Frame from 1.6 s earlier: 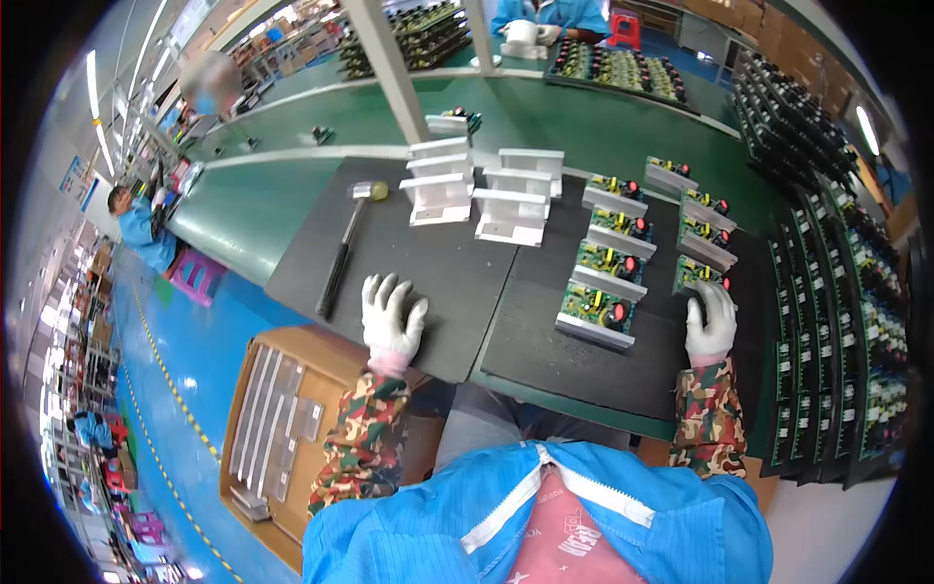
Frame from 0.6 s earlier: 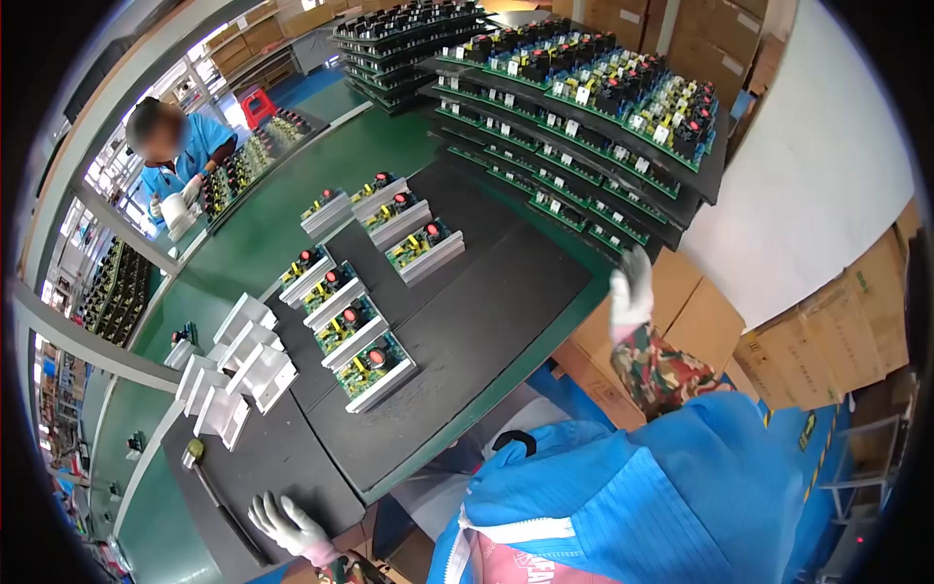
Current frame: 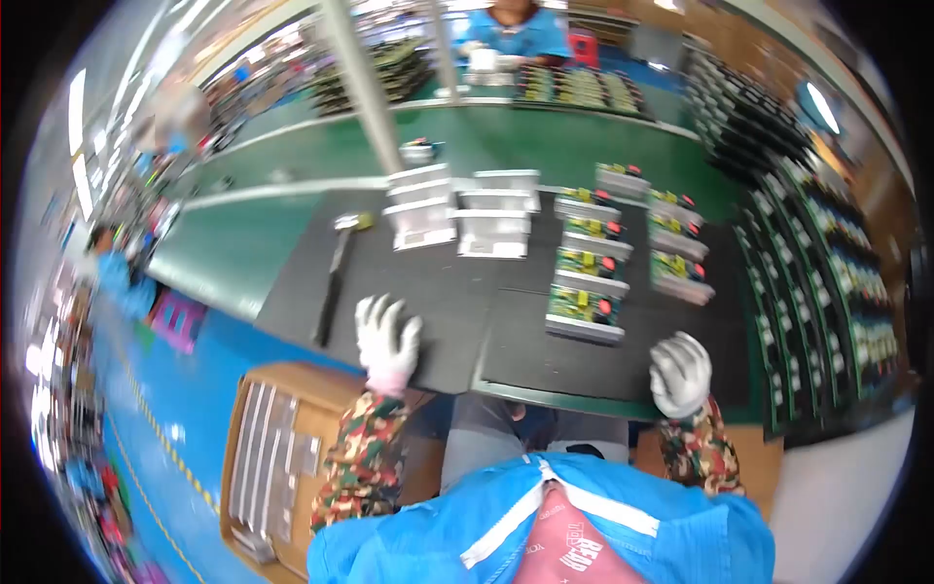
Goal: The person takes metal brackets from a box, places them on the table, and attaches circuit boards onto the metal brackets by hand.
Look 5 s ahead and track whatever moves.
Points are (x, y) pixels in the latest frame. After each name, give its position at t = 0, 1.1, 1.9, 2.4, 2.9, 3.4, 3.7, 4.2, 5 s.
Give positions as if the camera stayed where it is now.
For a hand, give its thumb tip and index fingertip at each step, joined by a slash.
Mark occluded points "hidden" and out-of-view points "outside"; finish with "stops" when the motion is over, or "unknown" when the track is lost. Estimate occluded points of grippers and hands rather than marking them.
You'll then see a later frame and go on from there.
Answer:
first bunch of metal brackets: hidden hidden (278, 489) (283, 458) (295, 448) (293, 449) (300, 344) (416, 281) (417, 280)
left hand: (413, 321)/(401, 303) (364, 329)/(348, 307) (307, 461)/(286, 461) (305, 461)/(276, 445) (292, 449)/(281, 443) (301, 456)/(282, 442) (304, 368)/(292, 348) (396, 290)/(408, 264) (397, 281)/(409, 257)
right hand: (655, 367)/(657, 353) (668, 350)/(672, 336) (651, 341)/(653, 325) (653, 336)/(652, 321) (647, 339)/(648, 324) (647, 340)/(648, 325) (648, 340)/(649, 327) (655, 342)/(657, 328) (656, 340)/(658, 326)

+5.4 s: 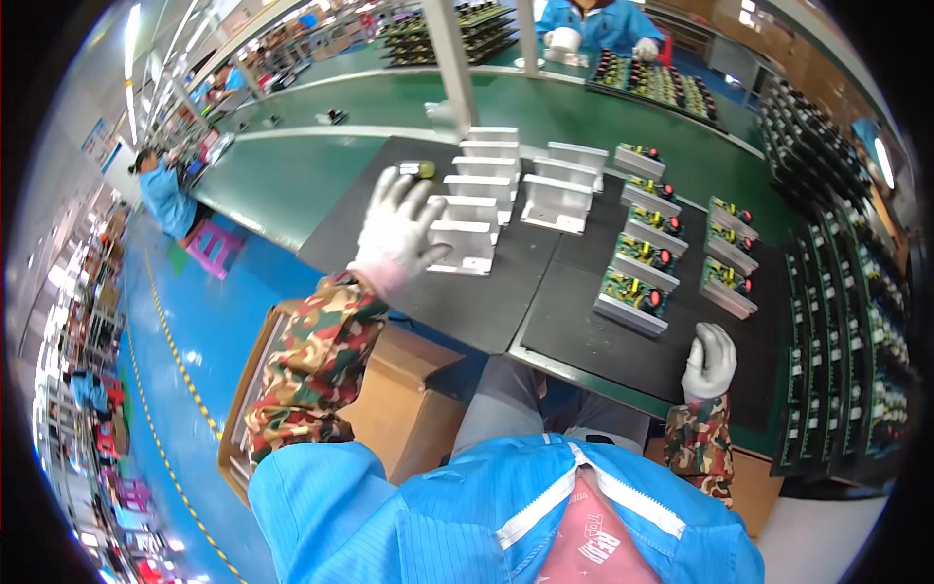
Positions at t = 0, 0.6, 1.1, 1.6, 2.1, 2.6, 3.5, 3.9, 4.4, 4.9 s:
left hand: (442, 248)/(440, 200) (358, 382)/(333, 363) (404, 379)/(394, 370) (406, 383)/(389, 373) (384, 369)/(374, 360) (325, 408)/(312, 411) (362, 421)/(344, 418) (332, 414)/(309, 411) (298, 435)/(275, 420) (277, 418)/(271, 408)
right hand: (698, 340)/(701, 327) (697, 346)/(701, 332) (696, 345)/(701, 334) (696, 343)/(702, 332) (699, 227)/(726, 170) (608, 271)/(615, 226) (613, 289)/(622, 251) (626, 281)/(632, 246) (634, 274)/(635, 246) (639, 272)/(638, 248)

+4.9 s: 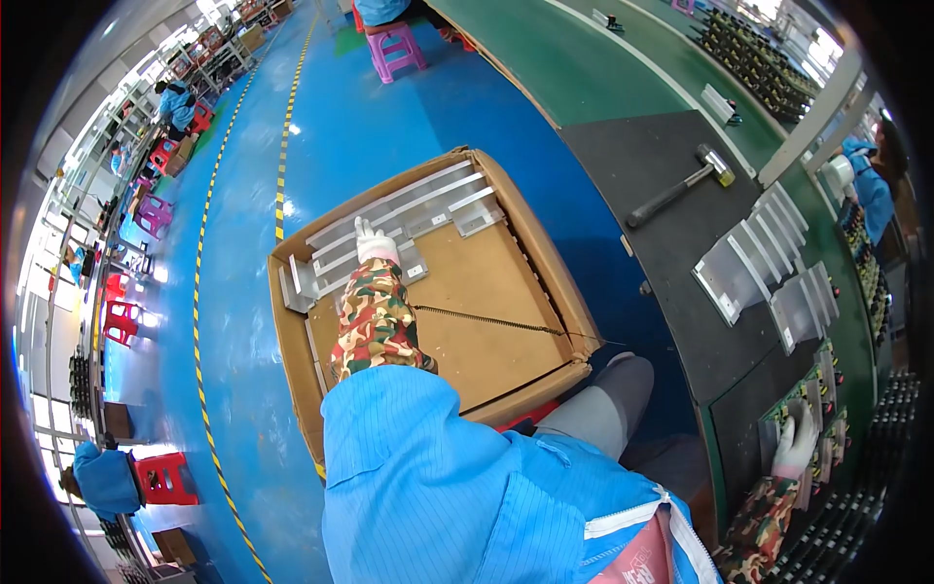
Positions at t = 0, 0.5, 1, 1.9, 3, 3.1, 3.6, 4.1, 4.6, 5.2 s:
second bunch of metal brackets: (391, 258) (382, 256) (410, 267) (772, 365) (775, 356) stops
circuit board on metal bracket: (828, 454) (828, 454) (828, 454) (828, 454) (828, 454) (828, 454) (828, 454) (830, 448) (838, 441) (848, 446)
circuit board on metal bracket: (808, 480) (808, 480) (808, 480) (808, 480) (808, 480) (808, 480) (808, 480) (811, 474) (825, 462) (833, 464)
left hand: (385, 257)/(383, 241) (399, 244)/(393, 232) (415, 276)/(406, 253) (775, 360)/(778, 356) (745, 397)/(776, 364) (747, 394)/(774, 355) (752, 391)/(771, 349) stops
right hand: (794, 421)/(806, 405) (787, 424)/(806, 409) (789, 424)/(806, 411) (800, 465)/(811, 460) (799, 466)/(810, 460) (798, 466)/(809, 460) (805, 469)/(819, 463) (794, 481)/(832, 461) (810, 463)/(840, 448) (807, 429)/(835, 402)

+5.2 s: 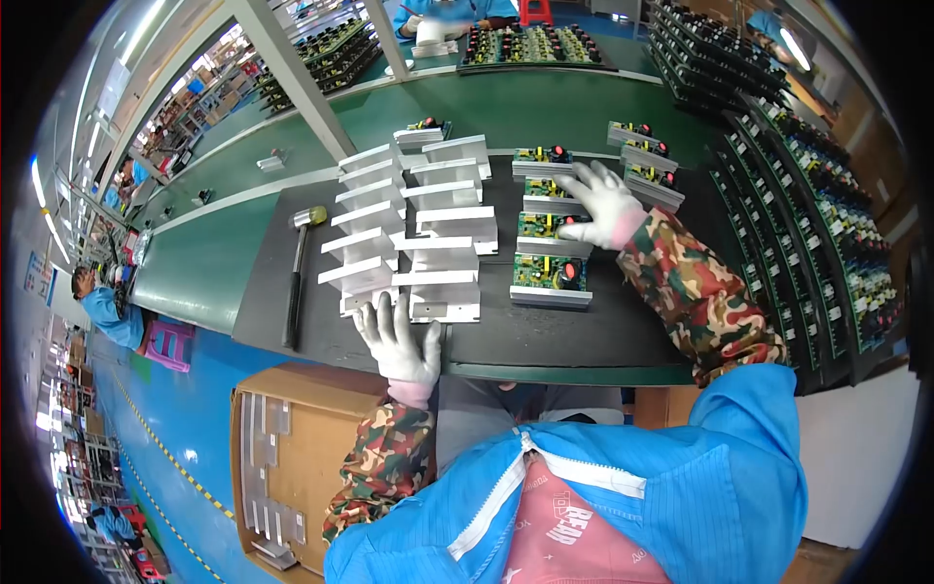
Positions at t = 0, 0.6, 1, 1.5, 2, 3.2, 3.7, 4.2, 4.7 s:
circuit board on metal bracket: (543, 161) (538, 162) (538, 161) (551, 163) (569, 166) (581, 163) stops
circuit board on metal bracket: (552, 193) (547, 195) (546, 189) (561, 192) (582, 196) (595, 197) stops
circuit board on metal bracket: (552, 231) (552, 231) (552, 231) (553, 232) (578, 233) stops
circuit board on metal bracket: (550, 279) (550, 279) (556, 282) (556, 277) (573, 280) stops
left hand: (435, 325)/(400, 293) (435, 327)/(394, 298) (570, 336)/(577, 266) (568, 299)/(578, 257) (591, 301)/(601, 256) (430, 319)/(382, 293) (383, 301)/(462, 239) (580, 325)/(603, 268) (465, 417)/(501, 369)
right hand: (564, 233)/(560, 178) (528, 178)/(541, 149) (543, 177)/(544, 149) (558, 176)/(557, 149) (574, 177)/(574, 154) (631, 218)/(637, 199) (596, 272)/(584, 214) (626, 213)/(610, 220) (622, 276)/(621, 267)

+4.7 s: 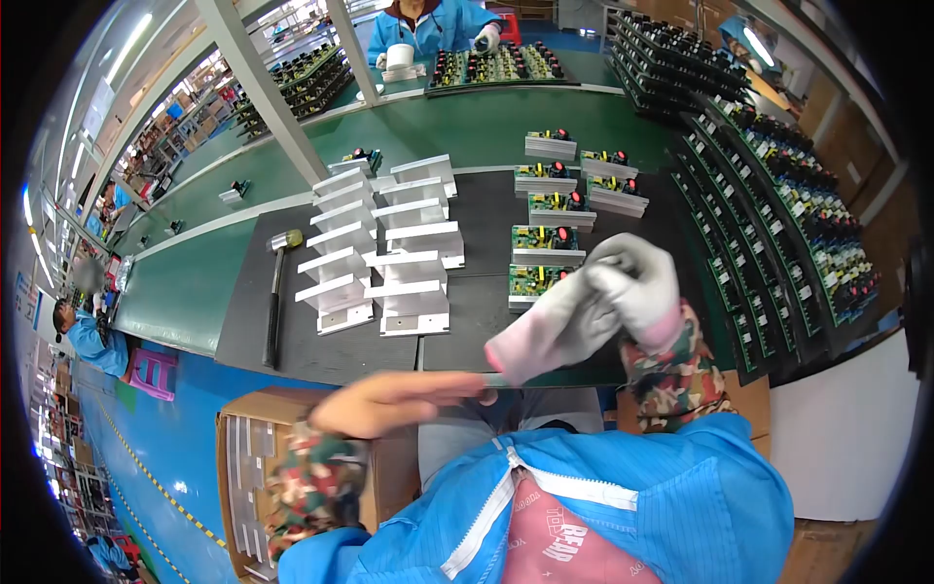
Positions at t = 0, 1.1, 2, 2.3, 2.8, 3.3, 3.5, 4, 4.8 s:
left hand: (441, 418)/(474, 372) (542, 271)/(520, 207) (627, 301)/(604, 227) (627, 301)/(606, 227) (623, 310)/(604, 231) (628, 302)/(608, 222) (637, 286)/(619, 209) (332, 513)/(240, 363) (288, 578)/(176, 540)
right hand: (586, 275)/(585, 267) (576, 331)/(549, 237) (507, 336)/(470, 246) (458, 334)/(423, 247) (455, 327)/(423, 232) (598, 284)/(563, 161) (626, 236)/(584, 114) (598, 262)/(577, 192) (553, 266)/(536, 219)

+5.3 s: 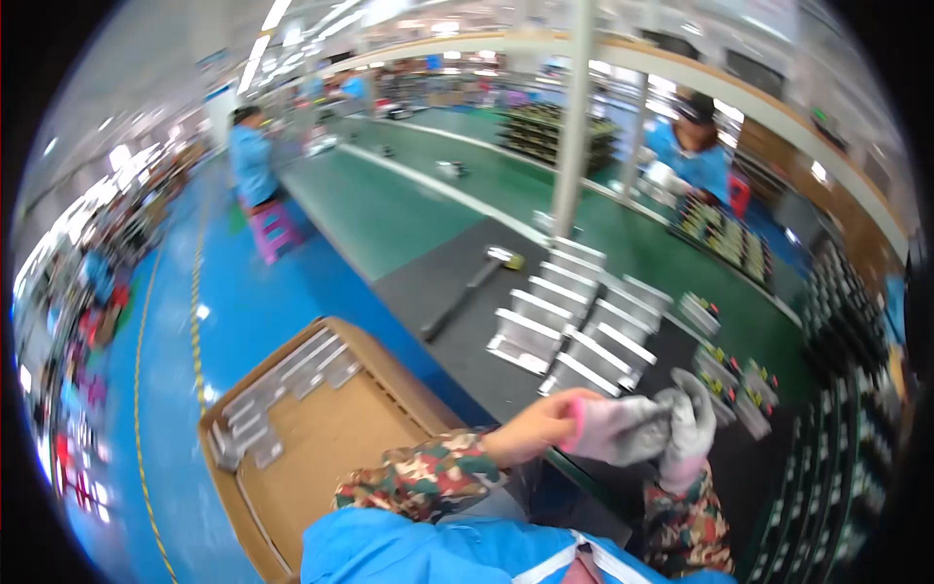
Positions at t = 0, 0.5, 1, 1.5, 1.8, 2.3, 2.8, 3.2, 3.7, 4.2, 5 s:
left hand: (585, 426)/(603, 401) (647, 419)/(646, 389) (650, 433)/(651, 431) (695, 434)/(706, 428) (698, 429)/(713, 411) (688, 413)/(682, 342) (545, 363)/(530, 324) (531, 366)/(494, 331) (523, 383)/(501, 346) (521, 382)/(504, 348) unknown
right hand: (681, 398)/(678, 373) (634, 409)/(672, 370) (651, 401)/(668, 391) (614, 444)/(627, 429) (604, 440)/(619, 427) (574, 468)/(583, 460) (726, 420)/(740, 403) (741, 427)/(748, 419) stops

